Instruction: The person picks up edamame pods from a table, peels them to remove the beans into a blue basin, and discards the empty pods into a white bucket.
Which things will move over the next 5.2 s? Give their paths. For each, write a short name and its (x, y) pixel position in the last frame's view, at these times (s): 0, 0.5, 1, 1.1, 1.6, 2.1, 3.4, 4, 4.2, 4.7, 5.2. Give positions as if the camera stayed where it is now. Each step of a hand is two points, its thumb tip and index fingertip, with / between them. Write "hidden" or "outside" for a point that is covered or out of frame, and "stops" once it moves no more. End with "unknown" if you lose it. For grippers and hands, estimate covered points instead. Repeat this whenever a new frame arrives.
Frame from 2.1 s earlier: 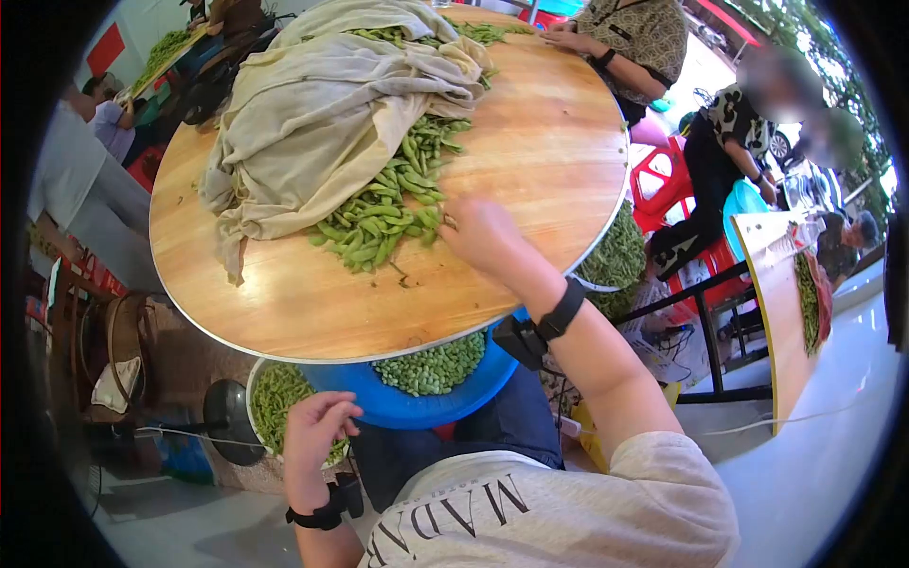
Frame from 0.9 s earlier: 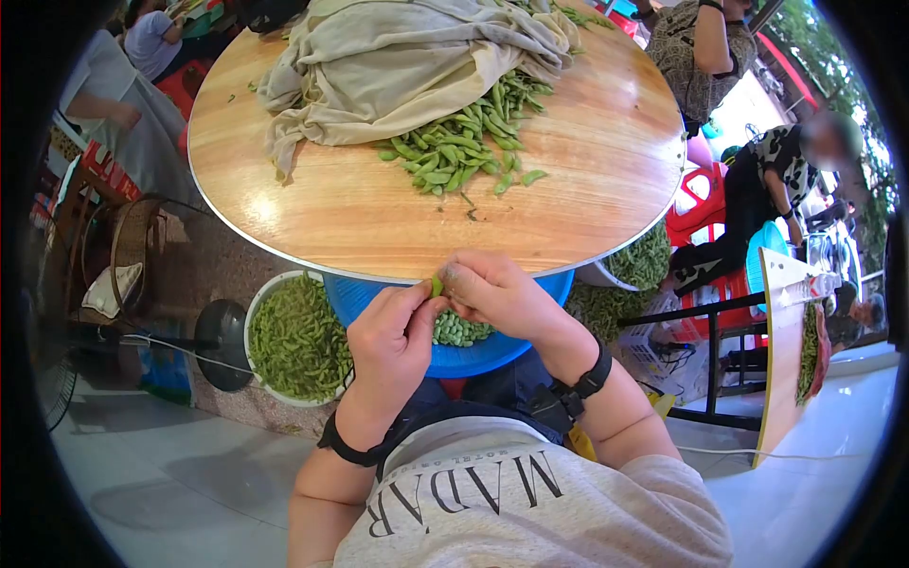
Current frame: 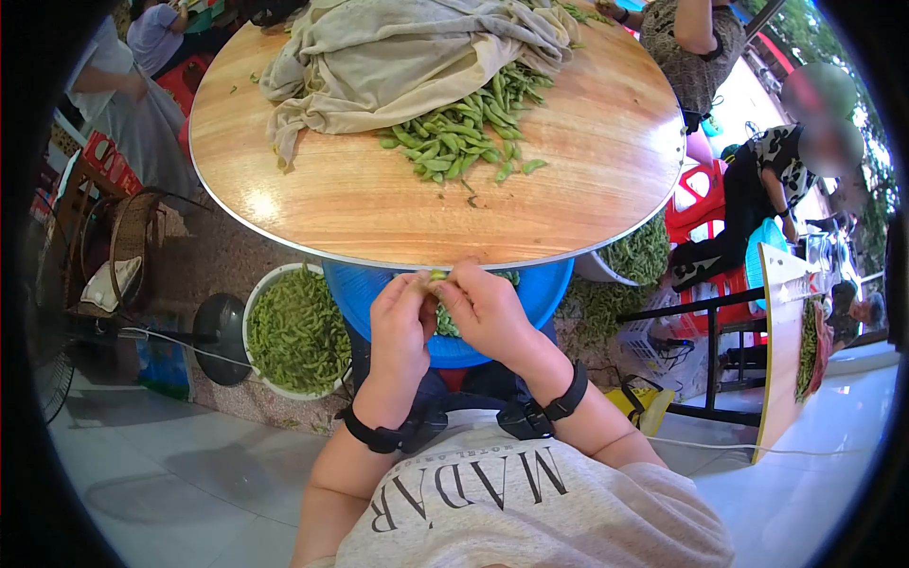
green edamame pod: (438, 277) (462, 316) (456, 311) hidden hidden hidden hidden hidden hidden hidden hidden
green edamame pod: (534, 166) (534, 166) (534, 166) (534, 166) (532, 161) (473, 276) (437, 300) (447, 319) (452, 320) (449, 317) (446, 326)
left hand: (419, 273)/(432, 285) (451, 316)/(458, 315) (452, 312)/(454, 302) (433, 308)/(439, 300) (352, 323)/(347, 312) (467, 285)/(478, 276) (433, 302)/(443, 306) (428, 308)/(441, 318) (438, 312)/(446, 318) (443, 320)/(434, 297) (440, 332)/(443, 309)
right hand: (435, 290)/(452, 294) (465, 320)/(470, 313) (476, 311)/(473, 303) (479, 305)/(476, 295) (531, 172)/(540, 171) (480, 264)/(477, 262) (446, 291)/(454, 310) (461, 336)/(470, 333) (472, 321)/(466, 320) (462, 313)/(463, 304) (455, 337)/(461, 330)

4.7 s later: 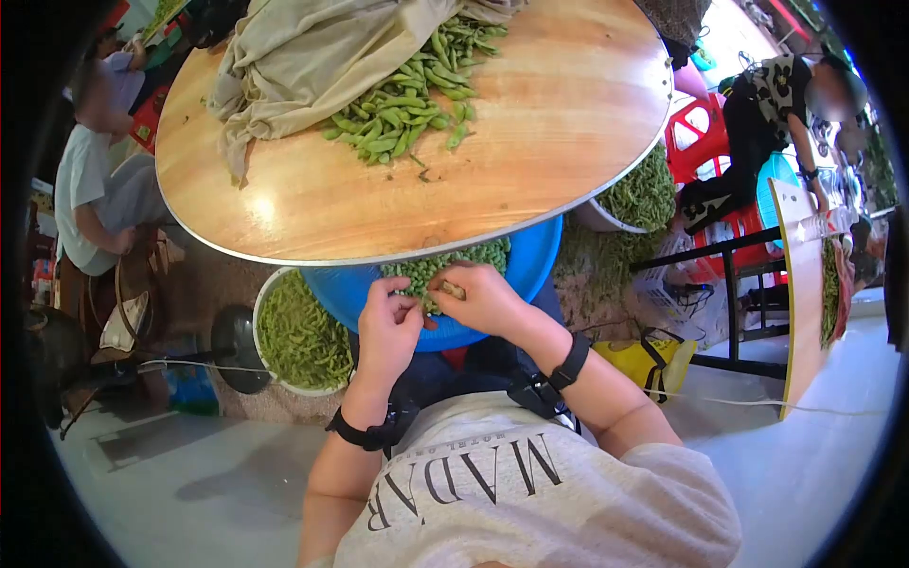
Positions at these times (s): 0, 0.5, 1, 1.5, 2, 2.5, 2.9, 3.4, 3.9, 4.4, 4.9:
green edamame pod: (456, 138) (456, 138) (456, 138) (452, 131) (447, 210) (408, 288) (416, 304) stops
left hand: (417, 306)/(405, 283) (416, 320)/(416, 295) (301, 323)/(299, 304) (330, 285)/(330, 264) (435, 220)/(437, 190) (406, 303)/(403, 288) (409, 316)/(405, 305) (413, 315)/(411, 307) (405, 315)/(408, 308) (412, 322)/(407, 311) (411, 314)/(415, 311)
right hand: (436, 297)/(437, 286) (430, 324)/(437, 315) (457, 281)/(454, 272) (461, 121)/(459, 108) (468, 207)/(465, 187) (427, 258)/(425, 295) (412, 280)/(431, 315) (413, 283)/(425, 313) stops

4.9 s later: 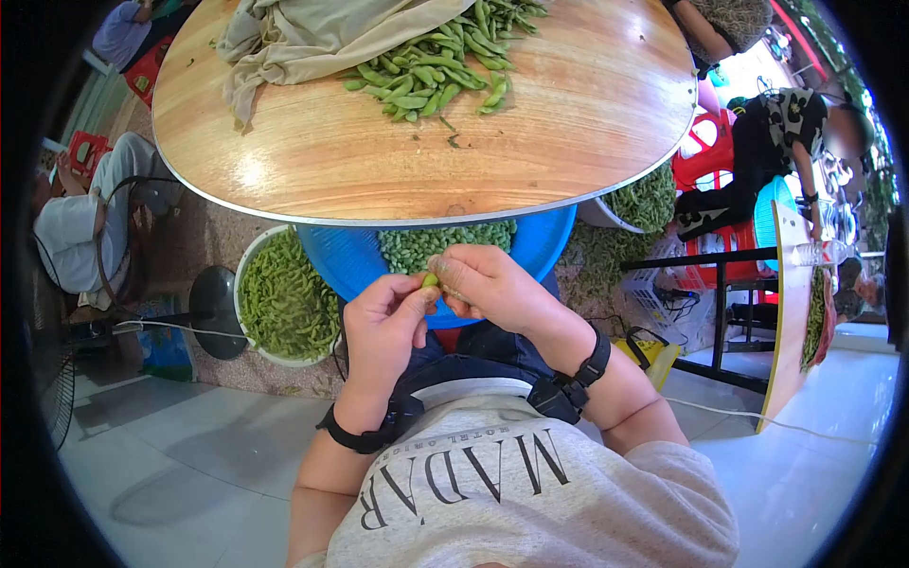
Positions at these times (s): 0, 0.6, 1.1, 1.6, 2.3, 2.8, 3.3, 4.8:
green edamame pod: (430, 281) (432, 277) (437, 273) (441, 278) (297, 282) hidden hidden hidden
green edamame pod: (496, 94) (496, 94) (496, 94) (496, 94) (490, 88) (472, 206) (426, 270) (435, 276)
left hand: (427, 288)/(431, 285) (434, 288)/(432, 279) (427, 278)/(433, 277) (436, 274)/(438, 284) (313, 278)/(305, 270) (467, 221)/(466, 191) (427, 293)/(422, 272) (427, 280)/(436, 281)
right hand: (435, 260)/(442, 295) (440, 278)/(441, 276) (450, 281)/(450, 277) (449, 277)/(451, 270) (506, 93)/(500, 87) (491, 202)/(489, 196) (475, 258)/(453, 258) (446, 278)/(452, 276)

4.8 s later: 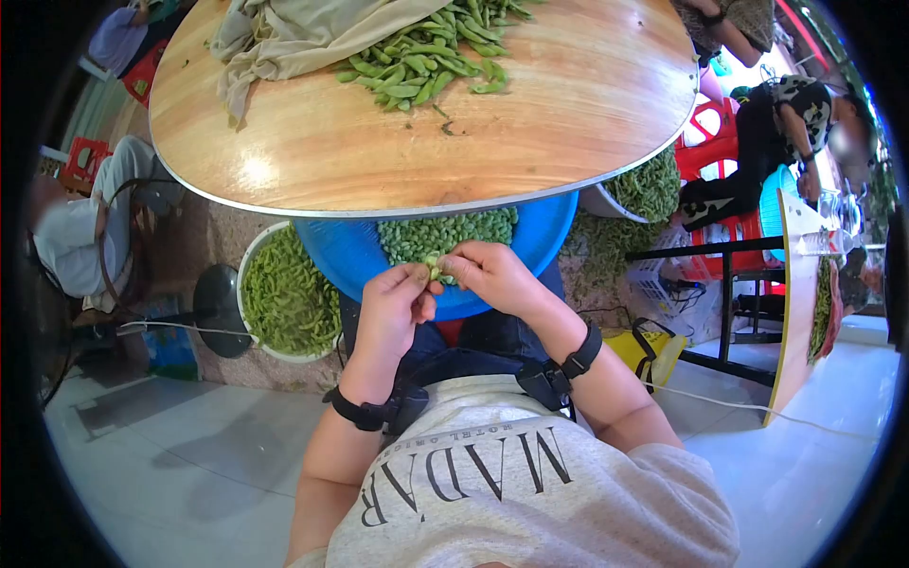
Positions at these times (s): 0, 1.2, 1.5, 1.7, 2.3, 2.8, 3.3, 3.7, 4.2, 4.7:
green edamame pod: (494, 72) (494, 72) (494, 72) (471, 73) (450, 197) (447, 233) (450, 248) (442, 243) (432, 264) (433, 262)
left hand: (424, 271)/(434, 272) (417, 255)/(424, 262) (280, 304)/(257, 289) (316, 275)/(309, 262) (449, 218)/(441, 204) (440, 251)/(440, 232) (448, 265)/(454, 244) (442, 262)/(442, 252) (417, 258)/(428, 262) (432, 263)/(436, 266)
right hand: (443, 269)/(450, 266) (461, 253)/(464, 241) (488, 176)/(495, 166) (474, 66)/(476, 59) (512, 145)/(498, 148) (456, 203)/(460, 249) (463, 221)/(469, 256) (458, 225)/(459, 259) (448, 253)/(449, 274) (444, 261)/(447, 254)

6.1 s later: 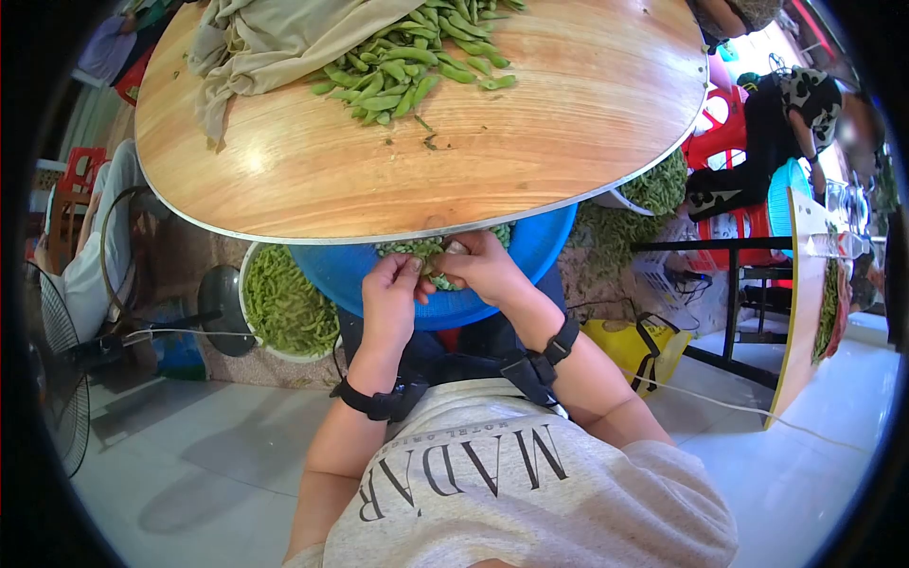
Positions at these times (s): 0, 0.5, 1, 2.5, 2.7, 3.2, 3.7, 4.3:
green edamame pod: (428, 266) (416, 271) (391, 272) hidden hidden hidden hidden hidden
green edamame pod: hidden hidden hidden (449, 211) (440, 232) (431, 247) (432, 296) (431, 283)
left hand: (416, 261)/(422, 262) (414, 266)/(413, 258) (395, 270)/(394, 260) (436, 239)/(432, 212) (430, 261)/(422, 241) (433, 271)/(432, 260) (413, 285)/(427, 294) (423, 297)/(430, 295)
right hand: (431, 260)/(432, 263) (434, 268)/(438, 256) (437, 267)/(429, 243) (490, 174)/(467, 225) (463, 201)/(461, 248) (445, 227)/(449, 255) (446, 293)/(454, 296) (444, 287)/(435, 264)

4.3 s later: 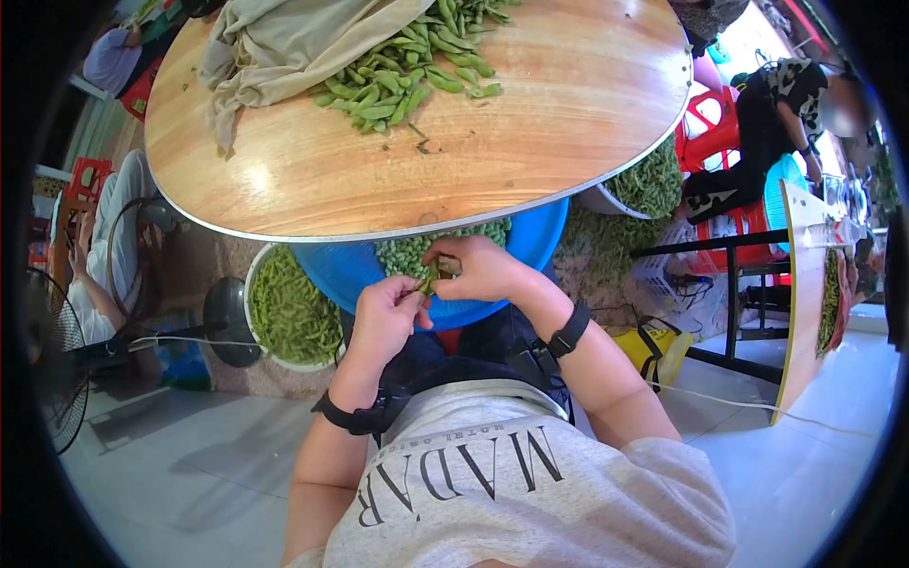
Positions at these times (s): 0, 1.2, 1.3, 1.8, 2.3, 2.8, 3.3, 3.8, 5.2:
green edamame pod: (428, 281) (266, 309) hidden hidden hidden hidden hidden hidden hidden
green edamame pod: hidden hidden hidden (371, 71) (370, 169) (392, 234) (393, 245) (397, 261) (281, 296)
left hand: (420, 294)/(427, 293) (285, 305)/(272, 294) (277, 318)/(252, 300) (303, 234)/(319, 214) (373, 178)/(385, 157) (390, 256)/(384, 234) (398, 262)/(388, 253) (379, 252)/(398, 257) (285, 295)/(280, 288)
right hand: (440, 284)/(431, 263) (468, 272)/(474, 264) (436, 189)/(448, 182) (394, 59)/(392, 57) (445, 172)/(438, 184) (402, 205)/(415, 256) (395, 226)/(400, 252) (408, 259)/(417, 266) (504, 154)/(498, 137)

